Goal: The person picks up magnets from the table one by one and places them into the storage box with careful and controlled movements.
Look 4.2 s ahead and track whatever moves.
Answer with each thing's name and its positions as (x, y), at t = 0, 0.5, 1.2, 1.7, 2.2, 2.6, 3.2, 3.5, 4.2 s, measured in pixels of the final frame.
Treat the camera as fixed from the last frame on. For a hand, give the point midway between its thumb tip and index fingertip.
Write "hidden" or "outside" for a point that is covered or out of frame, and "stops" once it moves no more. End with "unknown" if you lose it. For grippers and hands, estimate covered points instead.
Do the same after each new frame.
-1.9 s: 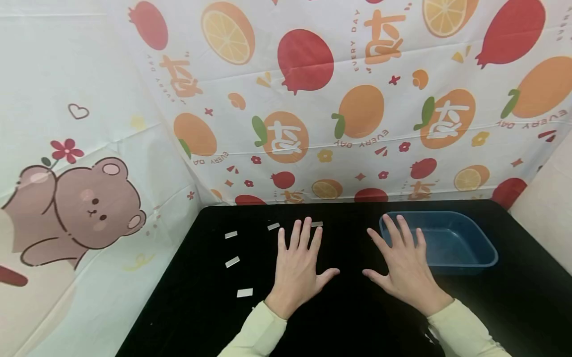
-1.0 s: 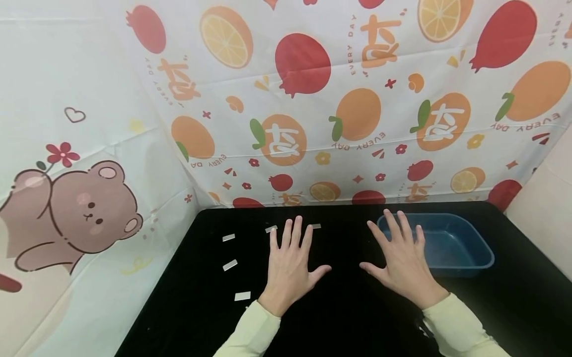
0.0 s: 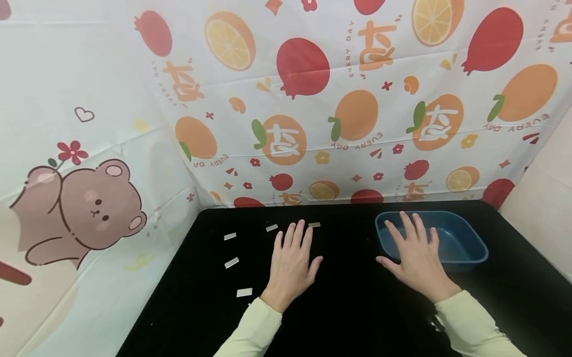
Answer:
left hand: (302, 242) (300, 244) (303, 243) (311, 243) (320, 247) (327, 250) (334, 249) (340, 248) (349, 250)
right hand: (368, 242) (374, 241) (382, 238) (391, 236) (409, 237) (427, 234) (446, 233) (456, 232) (463, 232)

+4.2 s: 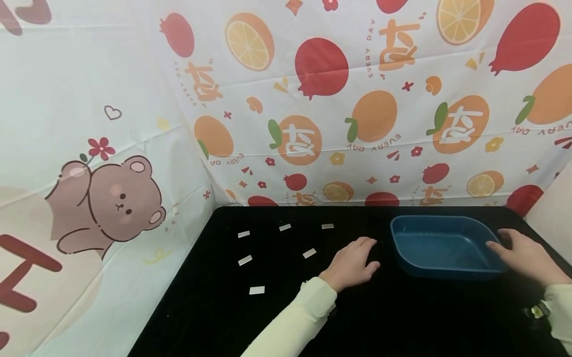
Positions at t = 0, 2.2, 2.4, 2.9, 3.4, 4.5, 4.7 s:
blue plastic storage box: (449, 247) (448, 247) (448, 247) (448, 246) (442, 245) (413, 245) (408, 246)
left hand: (364, 252) (380, 254) (378, 253) (374, 253) (364, 254) (332, 253) (326, 252)
right hand: (485, 239) (491, 247) (491, 247) (492, 247) (484, 244) (449, 241) (443, 241)

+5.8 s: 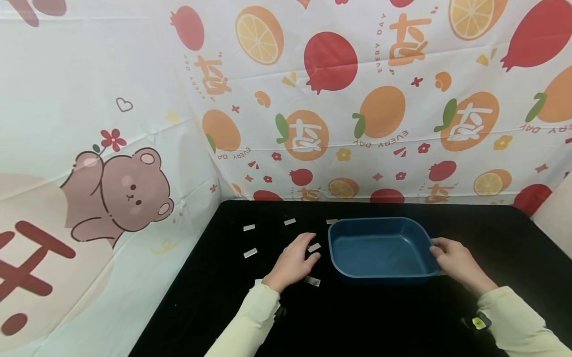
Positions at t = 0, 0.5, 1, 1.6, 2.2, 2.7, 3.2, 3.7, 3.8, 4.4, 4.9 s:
left hand: (303, 244) (299, 245) (300, 244) (298, 244) (294, 241) (290, 238) (290, 237) (290, 227) (289, 227) (292, 222) (300, 221)
right hand: (417, 246) (409, 250) (410, 253) (410, 256) (411, 252) (408, 246) (404, 250) (405, 251) (405, 251) (408, 249) (414, 248)

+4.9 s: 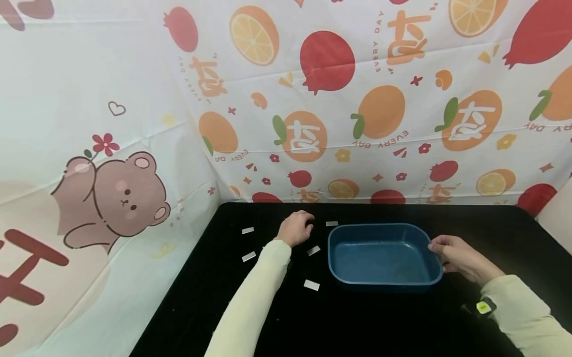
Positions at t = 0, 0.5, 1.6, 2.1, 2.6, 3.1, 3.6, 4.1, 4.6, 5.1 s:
small silver rectangular magnet: (332, 223) (332, 223) (332, 224) (332, 224) (332, 223) (330, 221) (326, 219) (321, 224) (317, 228) (307, 229)
left hand: (299, 223) (306, 219) (314, 225) (313, 225) (313, 226) (313, 226) (308, 225) (302, 228) (297, 231) (288, 233)

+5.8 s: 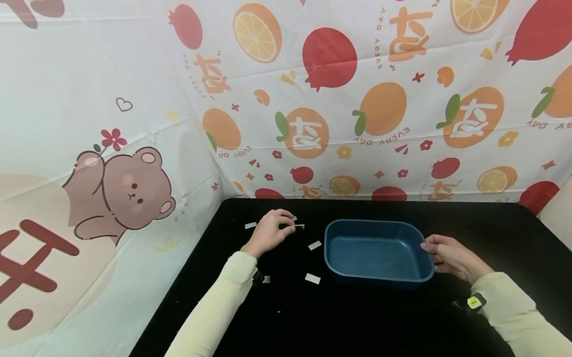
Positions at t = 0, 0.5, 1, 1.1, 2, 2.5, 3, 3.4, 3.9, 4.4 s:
small silver rectangular magnet: (299, 226) (300, 226) (307, 225) (310, 225) (319, 228) (327, 224) (337, 220) (344, 223) (355, 229) (359, 237)
left hand: (280, 229) (281, 227) (288, 226) (291, 226) (301, 227) (307, 226) (318, 220) (326, 222) (339, 228) (345, 234)

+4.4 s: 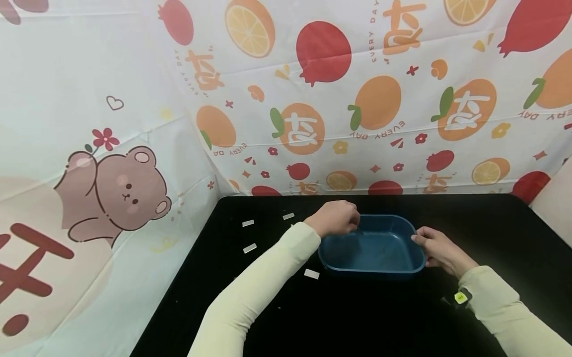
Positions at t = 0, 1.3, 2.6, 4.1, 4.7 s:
small silver rectangular magnet: (357, 232) (364, 239) (366, 242) (363, 252) (363, 252)
left hand: (343, 230) (348, 238) (347, 240) (339, 231) (327, 228)

